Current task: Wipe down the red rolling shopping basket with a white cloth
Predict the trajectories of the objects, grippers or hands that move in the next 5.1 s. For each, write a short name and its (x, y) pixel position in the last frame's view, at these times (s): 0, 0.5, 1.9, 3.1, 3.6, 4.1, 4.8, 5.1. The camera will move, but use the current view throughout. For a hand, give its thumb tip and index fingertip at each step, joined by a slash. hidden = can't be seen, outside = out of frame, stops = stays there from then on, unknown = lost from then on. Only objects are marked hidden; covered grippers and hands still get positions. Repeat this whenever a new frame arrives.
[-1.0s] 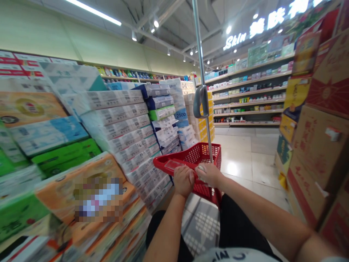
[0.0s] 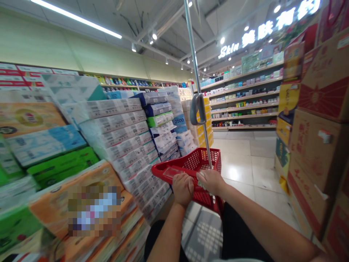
red rolling shopping basket: (196, 167) (196, 166) (195, 172) (196, 168) (196, 167) (195, 168) (201, 177) (202, 177)
white cloth: (201, 178) (203, 181) (198, 187) (197, 182) (208, 180) (199, 177) (182, 186) (179, 186)
left hand: (190, 179)/(193, 183) (189, 180)/(193, 184) (186, 179)/(189, 183) (187, 178)/(190, 182) (194, 179)/(196, 183) (192, 182)/(195, 187) (167, 188)/(174, 192) (163, 187)/(171, 191)
right hand: (198, 173)/(203, 182) (201, 179)/(201, 185) (198, 187)/(195, 184) (201, 195)/(195, 189) (212, 194)/(207, 184) (201, 192)/(197, 179) (188, 199)/(179, 190) (183, 196)/(175, 190)

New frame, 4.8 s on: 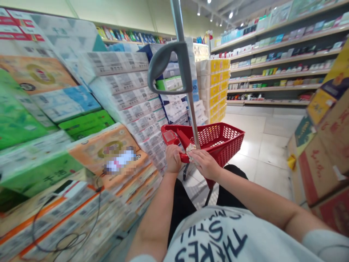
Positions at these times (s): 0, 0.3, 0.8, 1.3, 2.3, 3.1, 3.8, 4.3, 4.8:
white cloth: (191, 151) (188, 151) (191, 115) (193, 117) (199, 146) (189, 151) (190, 155) (194, 157) (196, 158)
left hand: (176, 151)/(183, 155) (173, 150)/(180, 154) (172, 149)/(179, 152) (174, 148)/(180, 152) (179, 149)/(185, 153) (181, 150)/(187, 151) (189, 156)/(188, 143) (191, 157)/(190, 145) (191, 159)/(189, 147)
right hand: (195, 162)/(188, 154) (192, 159)/(184, 153) (186, 116)/(188, 111) (186, 118)/(190, 117) (198, 150)/(200, 140) (189, 154)/(186, 144) (191, 157)/(187, 146) (193, 147)/(191, 133) (193, 140)/(193, 142)

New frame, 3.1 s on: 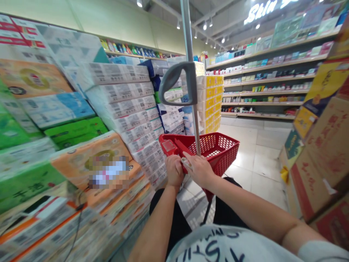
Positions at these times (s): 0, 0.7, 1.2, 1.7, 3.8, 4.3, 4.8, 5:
red rolling shopping basket: (207, 153) (207, 153) (207, 152) (204, 160) (213, 157) (215, 156) (210, 155) (210, 154)
white cloth: (186, 163) (187, 167) (191, 170) (193, 171) (186, 137) (184, 120) (180, 134) (181, 132)
left hand: (177, 162)/(183, 163) (186, 168)/(186, 154) (188, 170)/(187, 157) (188, 171)/(187, 158) (184, 150)/(184, 153) (185, 147)/(185, 151) (182, 149)/(183, 153) (180, 149)/(181, 153)
right hand: (186, 166)/(183, 156) (188, 170)/(184, 158) (190, 159)/(189, 145) (192, 152)/(191, 154) (186, 132)/(187, 129) (183, 119)/(186, 111) (182, 132)/(186, 115) (183, 135)/(181, 120)

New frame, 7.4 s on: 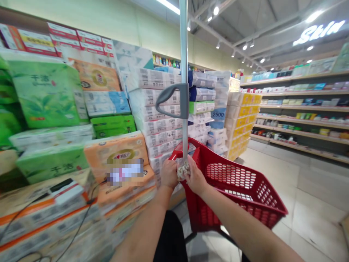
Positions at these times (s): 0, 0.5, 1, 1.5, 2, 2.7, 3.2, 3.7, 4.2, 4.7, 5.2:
red rolling shopping basket: (226, 188) (232, 190) (231, 191) (231, 192) (230, 193) (227, 191) (221, 195) (224, 193) (224, 189) (224, 188) (225, 192)
white cloth: (183, 170) (185, 164) (185, 157) (188, 151) (187, 164) (185, 166) (183, 156) (180, 166) (180, 172) stops
left hand: (179, 165)/(180, 170) (183, 166)/(183, 169) (183, 165)/(183, 170) (183, 165)/(184, 170) (184, 167)/(185, 169) (182, 168)/(185, 160) (179, 169)/(182, 162) stops
right hand: (187, 173)/(189, 158) (186, 160)/(179, 148) (187, 155)/(183, 140) (187, 146)/(198, 130) (189, 158)/(195, 144) (187, 166)/(179, 156) (185, 154)/(178, 143) (182, 162)/(174, 153) (182, 168)/(173, 161) (183, 168)/(174, 161) (184, 165)/(173, 158)

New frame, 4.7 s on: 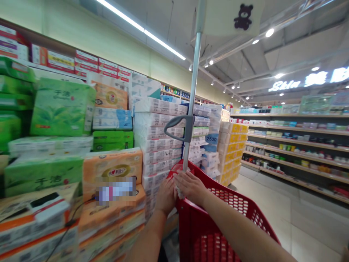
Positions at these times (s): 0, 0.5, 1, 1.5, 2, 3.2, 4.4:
white cloth: (179, 189) (178, 189) (179, 187) (182, 187) (183, 191) (183, 207) (190, 212)
right hand: (179, 186)/(172, 179) (181, 183)/(172, 175) (182, 186)/(174, 179) (184, 187)/(178, 181) (185, 196)/(178, 189) (181, 226)/(176, 220) (191, 209)/(188, 205)

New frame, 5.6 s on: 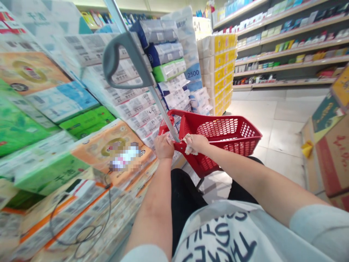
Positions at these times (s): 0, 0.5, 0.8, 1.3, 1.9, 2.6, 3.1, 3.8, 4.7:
red rolling shopping basket: (212, 138) (212, 139) (213, 138) (212, 139) (211, 138) (194, 132) (187, 129) (197, 131) (203, 132)
white cloth: (189, 145) (191, 145) (191, 145) (190, 145) (190, 145) (188, 139) (186, 139) (193, 146) (192, 156)
left hand: (168, 138)/(170, 134) (168, 138)/(170, 135) (168, 138)/(171, 135) (168, 138)/(171, 136) (168, 136)/(172, 134) (165, 131)/(170, 131) (166, 128)/(171, 129) (166, 126)/(171, 128) (172, 130)/(174, 132)
right hand: (187, 140)/(190, 142) (190, 141)/(192, 142) (191, 139)/(192, 142) (189, 139)/(192, 142) (189, 140)/(191, 140) (187, 137)/(189, 136) (184, 138)/(187, 134) (192, 154)/(184, 152) (195, 162)/(192, 162)

